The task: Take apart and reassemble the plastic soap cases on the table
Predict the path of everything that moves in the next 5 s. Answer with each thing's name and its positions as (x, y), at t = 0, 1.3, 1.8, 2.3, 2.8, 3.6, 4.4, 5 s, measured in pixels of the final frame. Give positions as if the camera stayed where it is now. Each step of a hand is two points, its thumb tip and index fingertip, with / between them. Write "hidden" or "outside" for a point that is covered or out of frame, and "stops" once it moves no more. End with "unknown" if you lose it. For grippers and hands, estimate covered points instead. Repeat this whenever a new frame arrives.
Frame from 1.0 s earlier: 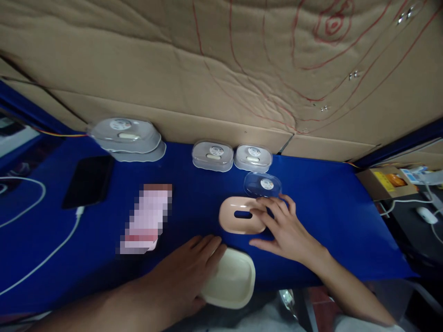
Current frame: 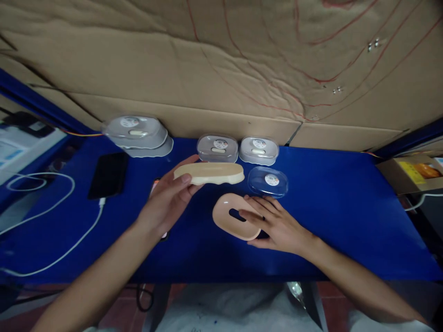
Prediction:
peach slotted soap tray: (237, 217) (234, 209) (235, 205) (236, 207) (240, 210) (337, 164) (295, 155) (295, 155)
cream base of the peach case: (209, 173) (230, 225) hidden hidden hidden hidden hidden hidden
clear lid of the peach case: (268, 182) (268, 182) (266, 179) (243, 204) (243, 206) (338, 161) (296, 152) (296, 152)
gray slotted soap tray: (217, 150) (217, 150) (217, 150) (217, 150) (217, 150) (228, 174) (242, 213) (243, 209)
clear lid of a gray case: (218, 147) (218, 147) (218, 147) (218, 147) (218, 147) (228, 170) (253, 189) (252, 176)
left hand: (193, 171)/(197, 158) (227, 208)/(226, 186) (229, 207)/(223, 183) (238, 228)/(230, 187) (239, 234)/(234, 189) (224, 186)/(232, 171) (236, 234)/(236, 184) (242, 234)/(238, 188)
right hand: (249, 241)/(239, 212) (245, 249)/(239, 208) (266, 197)/(264, 175) (258, 225)/(251, 196) (252, 234)/(249, 198) (341, 175)/(348, 161) (260, 206)/(256, 185) (245, 231)/(236, 213)

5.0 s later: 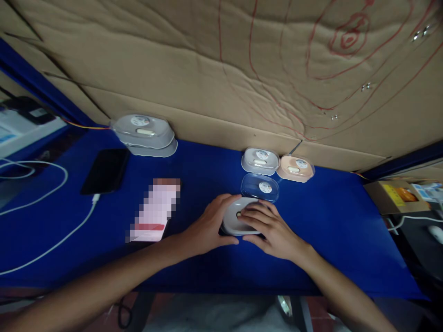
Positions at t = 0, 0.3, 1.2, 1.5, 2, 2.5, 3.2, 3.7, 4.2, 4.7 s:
gray slotted soap tray: (244, 217) (266, 196) (247, 207) (248, 207) (246, 219) (241, 210) (239, 209) (238, 209) (279, 207) (325, 179)
clear lid of a gray case: (260, 188) (260, 188) (260, 188) (260, 188) (260, 188) (247, 203) (239, 206) (238, 206) (283, 206) (330, 178)
cream base of a gray case: hidden (248, 221) (251, 231) hidden hidden hidden hidden hidden hidden hidden
left hand: (240, 242)/(240, 196) (235, 236)/(237, 192) (240, 227)/(231, 185) (237, 222)/(234, 188) (241, 237)/(239, 194) (240, 229)/(234, 188) (237, 223)/(231, 188) (237, 217)/(231, 185) (237, 216)/(233, 185) (260, 186)/(269, 164)
right hand: (244, 240)/(236, 221) (278, 202)/(268, 198) (244, 242)/(245, 214) (248, 232)/(244, 214) (262, 214)/(255, 195) (262, 217)/(257, 193) (252, 233)/(252, 201) (247, 235)/(253, 200) (291, 225)/(290, 206) (338, 188)/(335, 176)

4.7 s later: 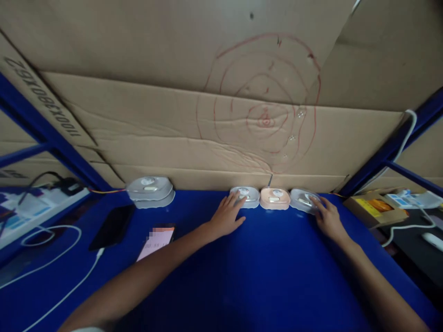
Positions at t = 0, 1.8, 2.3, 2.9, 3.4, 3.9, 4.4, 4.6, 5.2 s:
gray slotted soap tray: (305, 202) (283, 202) stops
clear lid of a gray case: (306, 199) (284, 199) stops
gray slotted soap tray: (245, 197) hidden hidden (229, 243) (229, 244) (230, 251) (229, 254) (227, 253) (223, 251)
clear lid of a gray case: (245, 195) hidden hidden (229, 238) (228, 240) (228, 250) (226, 253) (224, 252) (238, 229)

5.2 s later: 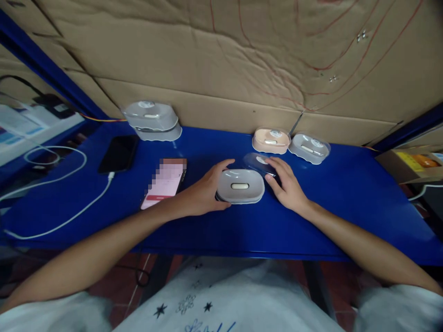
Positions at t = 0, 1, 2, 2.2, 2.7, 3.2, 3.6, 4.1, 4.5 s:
gray slotted soap tray: (240, 186) (251, 177) (251, 176) (277, 176) (250, 179) (241, 180) (241, 178) (246, 192) (247, 191)
clear lid of a gray case: (260, 164) (269, 164) (269, 164) (269, 164) (269, 164) (269, 164) (270, 165) (243, 187) (243, 188)
cream base of a gray case: hidden (245, 204) (210, 150) (238, 168) (242, 195) (232, 193) hidden hidden hidden
left hand: (230, 206)/(234, 161) (235, 226)/(240, 200) (200, 146)/(202, 138) (220, 178)/(223, 152) (237, 196)/(239, 169) (237, 196)/(235, 159) (236, 191)/(231, 163) (244, 218)/(241, 170) (243, 216)/(242, 171)
right hand: (267, 178)/(265, 161) (261, 190)/(254, 184) (258, 191)/(254, 178) (277, 173)/(273, 169) (270, 190)/(268, 183) (254, 210)/(251, 192) (268, 181)/(263, 159) (264, 201)/(252, 185) (255, 212)/(243, 198)

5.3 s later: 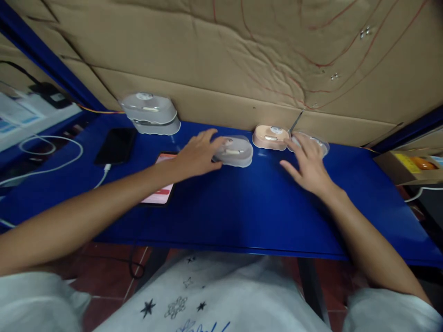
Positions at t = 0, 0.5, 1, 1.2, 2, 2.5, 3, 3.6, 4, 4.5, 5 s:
peach slotted soap tray: (271, 138) (271, 138) (271, 138) (271, 138) (271, 138) (271, 138) (271, 138) (264, 145) (236, 171) (241, 184) (243, 193)
clear lid of the peach case: (272, 135) (272, 135) (272, 135) (272, 135) (272, 135) (272, 135) (272, 135) (264, 141) (236, 168) (243, 180) (260, 161)
gray slotted soap tray: (233, 152) (240, 145) (248, 158) (252, 167) (239, 186) (239, 191) (254, 188) (343, 162) (290, 141) (265, 139) (265, 139)
clear lid of a gray case: (234, 148) (241, 141) (250, 154) (254, 164) (239, 182) (238, 187) (254, 184) (345, 159) (291, 138) (266, 135) (266, 135)
left hand: (222, 165)/(227, 144) (243, 150)/(243, 136) (248, 168)/(252, 145) (249, 184)/(256, 156) (236, 206)/(248, 171) (236, 209)/(250, 175) (241, 208)/(248, 167) (253, 153)/(268, 139) (224, 183)/(241, 168) (237, 202)/(243, 161) (234, 212)/(244, 167)
right hand: (282, 164)/(283, 141) (265, 176)/(261, 155) (260, 182)/(266, 148) (256, 188)/(261, 151) (255, 205)/(247, 179) (255, 209)/(248, 184) (268, 207)/(261, 180) (347, 175)/(355, 159) (286, 154)/(301, 132) (255, 200)/(244, 181) (257, 197)/(248, 181)

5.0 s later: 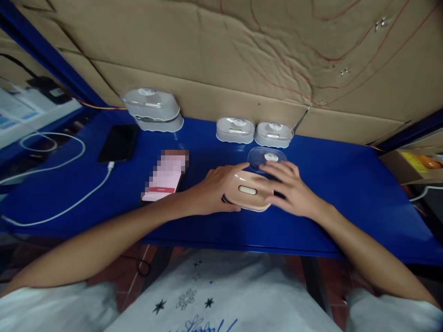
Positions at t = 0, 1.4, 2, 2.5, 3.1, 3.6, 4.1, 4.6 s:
peach slotted soap tray: (249, 191) (282, 151) (248, 180) (247, 181) (248, 186) (247, 183) (246, 182) (319, 159)
cream base of the peach case: hidden (249, 180) (251, 198) hidden hidden hidden hidden hidden
clear lid of the peach case: (267, 159) (267, 159) (267, 159) (267, 159) (266, 158) (248, 178) (247, 179) (321, 156)
left hand: (240, 209)/(251, 164) (244, 203)/(245, 156) (245, 205)/(239, 156) (242, 202)/(247, 161) (237, 205)/(250, 172) (241, 206)/(238, 150) (241, 201)/(248, 161) (236, 140)/(238, 109)
right hand: (264, 195)/(255, 179) (305, 158)/(287, 165) (264, 197)/(259, 182) (260, 200)/(245, 188) (272, 176)/(267, 155) (263, 197)/(254, 174) (259, 199)/(247, 181) (327, 166)/(326, 155)

